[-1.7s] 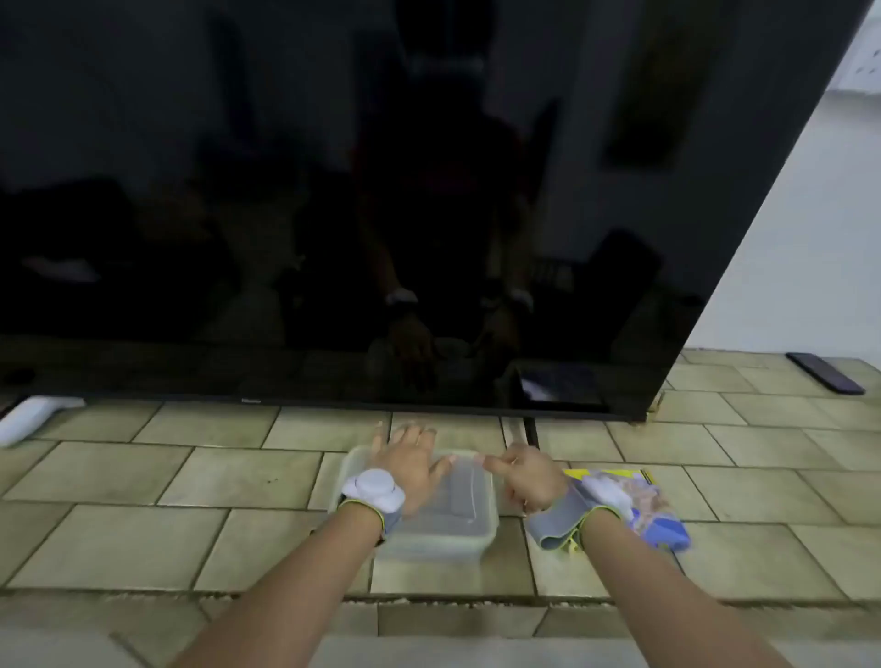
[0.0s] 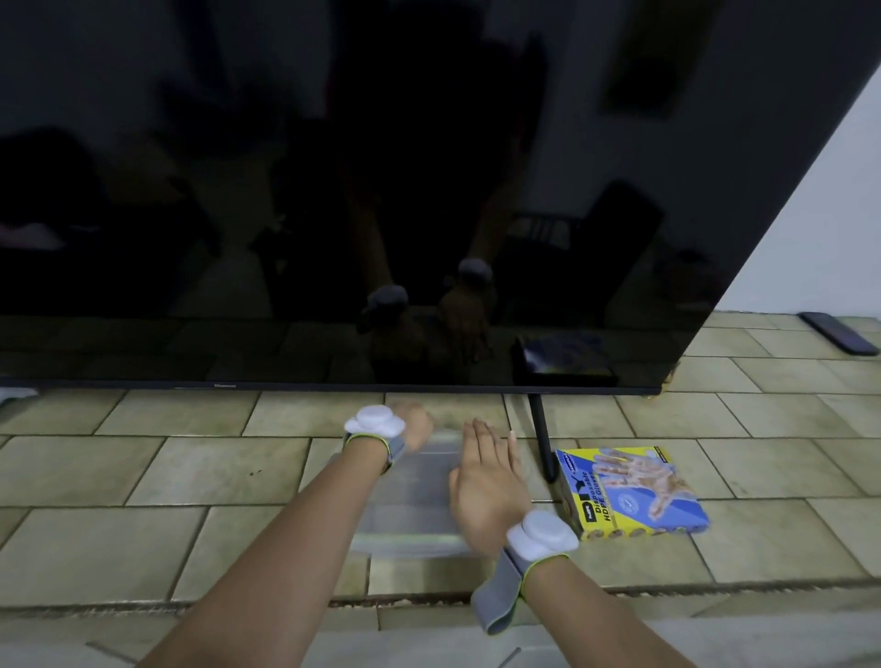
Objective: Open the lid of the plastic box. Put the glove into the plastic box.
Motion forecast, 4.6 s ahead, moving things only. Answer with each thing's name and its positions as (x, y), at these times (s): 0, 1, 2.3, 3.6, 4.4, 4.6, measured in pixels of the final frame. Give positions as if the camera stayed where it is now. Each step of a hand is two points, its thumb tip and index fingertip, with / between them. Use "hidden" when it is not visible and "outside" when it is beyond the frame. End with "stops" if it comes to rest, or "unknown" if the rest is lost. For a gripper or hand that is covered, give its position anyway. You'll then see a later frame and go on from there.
clear plastic lid with green seal: (424, 489) (403, 490) (406, 496) (356, 417) (213, 511) (214, 515)
clear plastic box: (424, 516) (403, 516) (408, 518) (423, 496) stops
left hand: (416, 421)/(409, 432) (316, 429)/(320, 460) (431, 532)/(452, 586) (228, 398)/(249, 416) (125, 492)/(129, 509) (119, 494)/(128, 500)
right hand: (462, 477)/(471, 448) (461, 465)/(469, 428) (461, 463)/(470, 422) (466, 415)/(467, 420) (299, 495)/(278, 467) (297, 501)/(282, 471)

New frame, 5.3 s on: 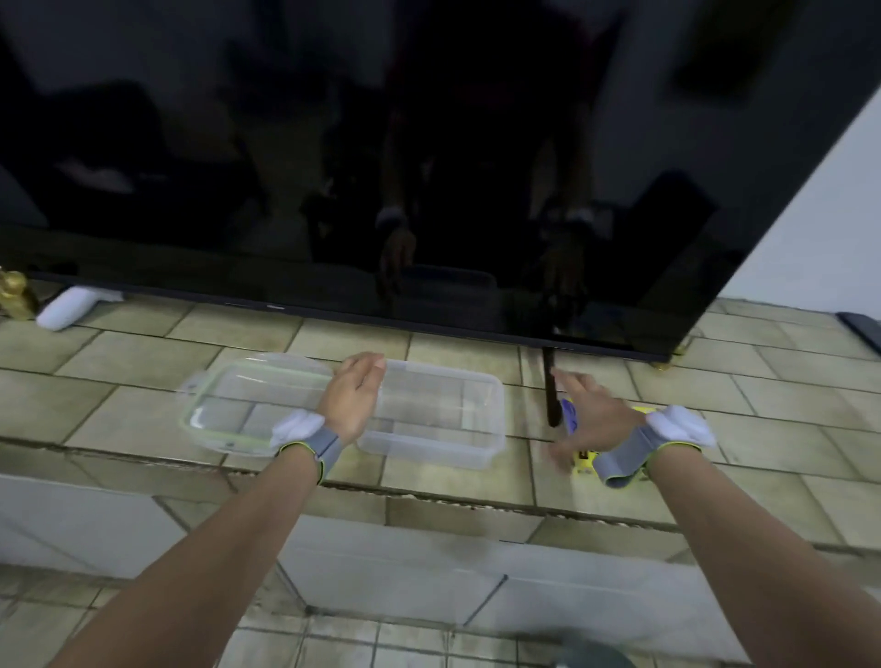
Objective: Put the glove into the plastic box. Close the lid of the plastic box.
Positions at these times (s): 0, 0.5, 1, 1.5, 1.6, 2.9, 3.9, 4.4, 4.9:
clear plastic lid with green seal: (259, 405) (259, 405) (259, 405) (259, 405) (259, 405) (259, 405) (278, 300) (447, 377) (441, 407)
clear plastic box: (429, 413) (429, 413) (433, 416) (449, 416) (450, 417) (432, 418) stops
yellow and blue glove packaging box: (626, 438) (622, 431) (518, 371) (564, 372) (586, 376) (627, 437) stops
left hand: (378, 364)/(381, 354) (390, 373)/(390, 358) (387, 378)/(389, 354) (391, 379)/(391, 356) (391, 378)/(391, 356) (273, 337)/(262, 335) (177, 281)/(201, 284) (378, 357)/(384, 334) (378, 366)/(380, 365)
right hand: (536, 456)/(554, 370) (589, 458)/(576, 381) (470, 404)/(457, 365) (504, 389)/(499, 364) (534, 416)/(519, 364) (449, 370)/(447, 313) (381, 301)/(381, 306) (520, 386)/(526, 349) (504, 417)/(522, 378)

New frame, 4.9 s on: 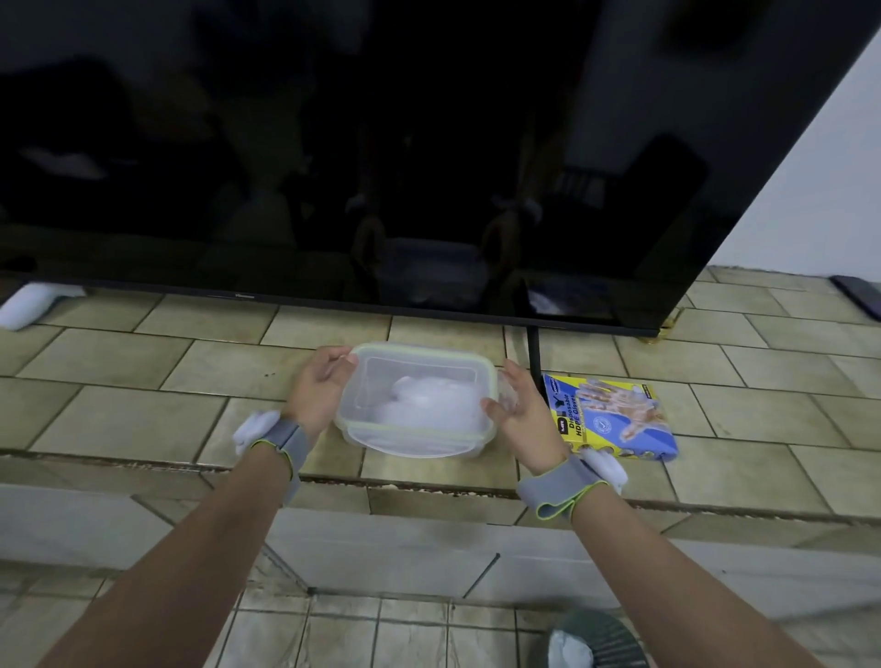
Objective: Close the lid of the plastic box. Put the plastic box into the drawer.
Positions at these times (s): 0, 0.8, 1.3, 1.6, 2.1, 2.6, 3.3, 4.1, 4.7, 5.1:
white drawer: (468, 558) (468, 558) (468, 558) (468, 558) (468, 558) (468, 558) (468, 558) (451, 550) (441, 597) (437, 661)
left hand: (352, 354)/(355, 353) (372, 363)/(355, 330) (373, 362)/(386, 336) (374, 359)/(386, 343) (368, 352)/(375, 336) (402, 429)/(405, 341) (415, 411)/(404, 328) (408, 546)/(402, 544) (405, 647)/(412, 666) (378, 636)/(379, 642)
right hand: (484, 401)/(503, 360) (488, 401)/(502, 376) (445, 373)/(447, 340) (421, 369)/(443, 360) (421, 365)/(442, 354) (409, 449)/(422, 347) (417, 413)/(447, 333) (475, 555)/(468, 541) (439, 657)/(441, 666) (450, 640)/(457, 647)

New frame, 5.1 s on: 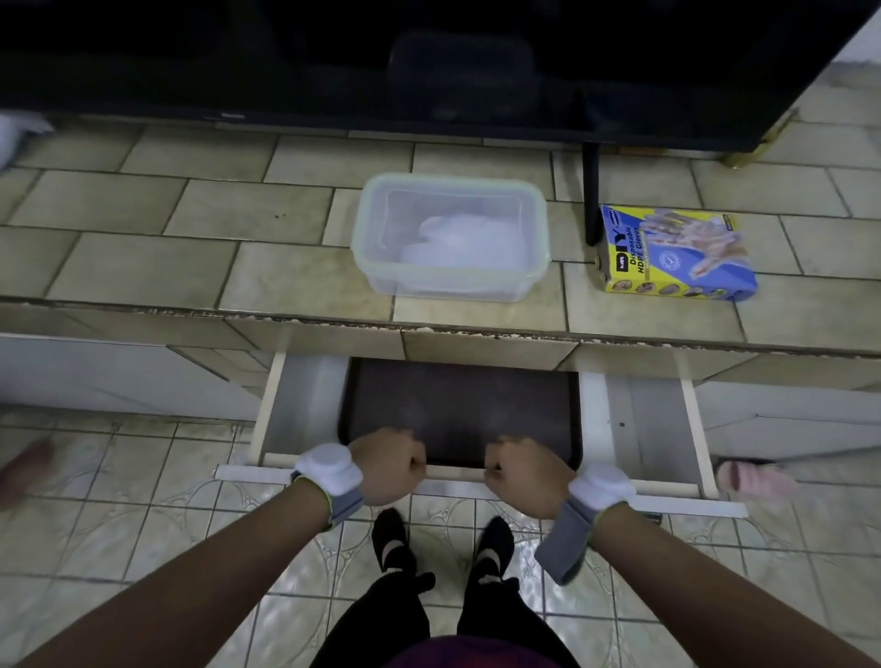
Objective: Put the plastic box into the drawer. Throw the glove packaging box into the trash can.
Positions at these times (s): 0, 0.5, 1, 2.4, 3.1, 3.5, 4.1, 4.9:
clear plastic lid with green seal: (452, 227) (452, 227) (465, 288) (466, 426) hidden hidden hidden hidden
clear plastic box: (452, 248) (452, 248) (465, 302) (466, 432) hidden hidden hidden hidden
yellow and blue glove packaging box: (674, 253) (674, 253) (674, 253) (674, 253) (674, 253) (674, 253) (673, 257) (780, 465)
translucent disposable gloves: (465, 242) (465, 242) (473, 298) (474, 432) hidden hidden hidden hidden
white drawer: (479, 482) (477, 564) (477, 564) (472, 562) (477, 421) (494, 403) stops
left hand: (422, 462)/(422, 467) (406, 232)/(397, 275) (384, 238)/(372, 254) (420, 586)/(443, 531) (428, 433)/(455, 347) (425, 347)/(476, 316) (502, 327)/(511, 276) (793, 354)/(820, 322)
right hand: (490, 466)/(496, 472) (513, 260)/(512, 294) (544, 242)/(555, 252) (523, 594)/(494, 534) (534, 437)/(531, 361) (541, 381)/(560, 314) (598, 298)/(630, 207) (769, 475)/(847, 397)

